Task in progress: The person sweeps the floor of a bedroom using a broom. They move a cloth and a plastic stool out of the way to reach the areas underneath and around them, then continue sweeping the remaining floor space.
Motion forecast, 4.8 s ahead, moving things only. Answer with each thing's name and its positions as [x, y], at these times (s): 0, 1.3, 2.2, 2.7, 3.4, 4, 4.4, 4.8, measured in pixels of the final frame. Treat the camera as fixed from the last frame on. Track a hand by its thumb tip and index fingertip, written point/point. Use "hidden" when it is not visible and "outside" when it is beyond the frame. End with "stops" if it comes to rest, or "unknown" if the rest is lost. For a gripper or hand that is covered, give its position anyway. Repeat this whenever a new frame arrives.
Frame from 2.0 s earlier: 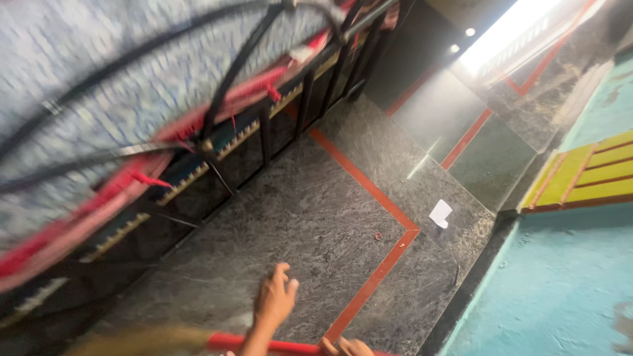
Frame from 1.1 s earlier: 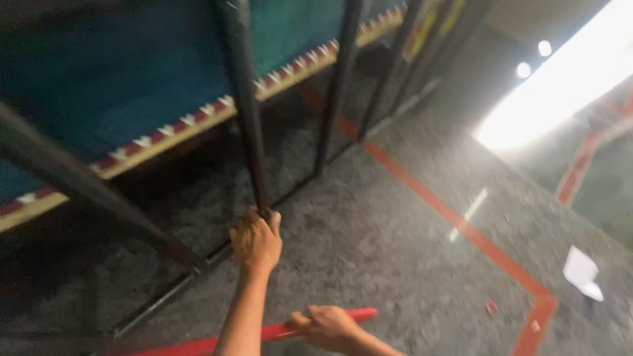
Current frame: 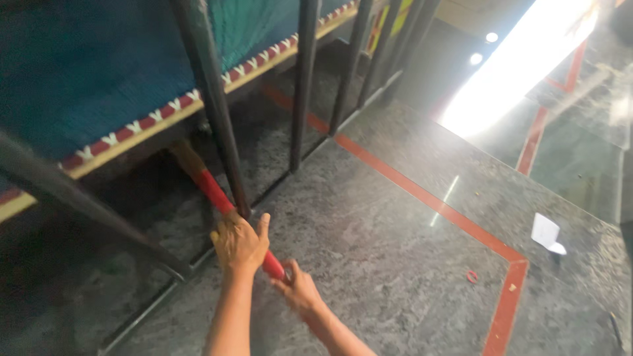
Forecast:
grass broom with red handle: [203, 178] [490, 195] [433, 131] [556, 237] [426, 233] stops
thin dark hairpin: [614, 327] [614, 327] [614, 327] [614, 327] [614, 327] [614, 327] [606, 317] [580, 337]
left hand: [265, 215]/[236, 215] [385, 289]/[373, 266] [391, 268]/[399, 252] [389, 271]/[399, 248] [468, 284]/[466, 274] [487, 296]/[484, 293] stops
right hand: [274, 284]/[282, 271] [437, 311]/[436, 314] [446, 217]/[454, 209] [459, 322]/[467, 322] outside outside/[572, 354] [584, 324]/[600, 315] [566, 354]/[570, 346]

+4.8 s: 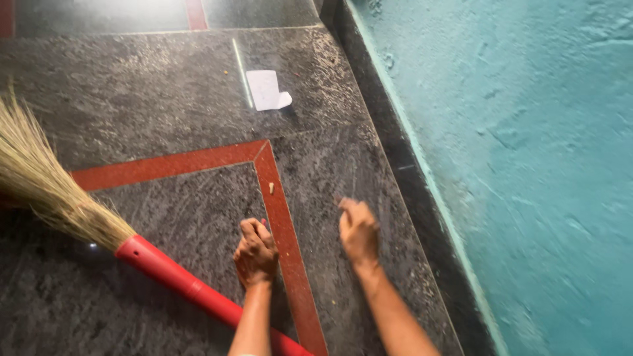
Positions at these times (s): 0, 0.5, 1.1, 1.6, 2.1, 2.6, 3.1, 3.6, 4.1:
grass broom with red handle: [131, 247] [131, 247] [149, 234] [160, 153] [210, 92] outside [273, 161] outside hidden
thin dark hairpin: [347, 182] [320, 298] hidden hidden hidden hidden hidden hidden hidden
left hand: [258, 225]/[254, 225] [277, 262]/[280, 264] [176, 291]/[189, 303] [17, 331]/[57, 330] unknown
right hand: [346, 212]/[345, 202] [315, 313]/[319, 302] outside/[292, 322] [282, 293]/[305, 268] outside/[452, 342] outside unknown

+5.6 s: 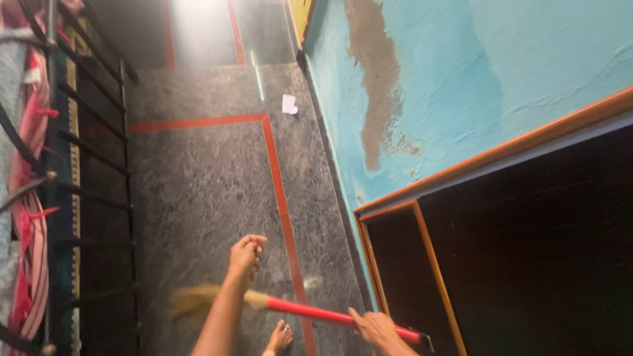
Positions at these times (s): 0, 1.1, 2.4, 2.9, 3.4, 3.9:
grass broom with red handle: [271, 303] [309, 230] [250, 218] [276, 232] [277, 151] [279, 182]
left hand: [255, 247]/[263, 241] [223, 242]/[230, 237] [206, 229]/[213, 227] [201, 220]/[209, 218] [195, 225]/[203, 222] [210, 201]/[222, 203]
right hand: [354, 328]/[352, 305] [335, 325]/[352, 310] [220, 243]/[220, 244] [247, 281]/[250, 280] [272, 207]/[267, 217] [270, 197]/[271, 206]

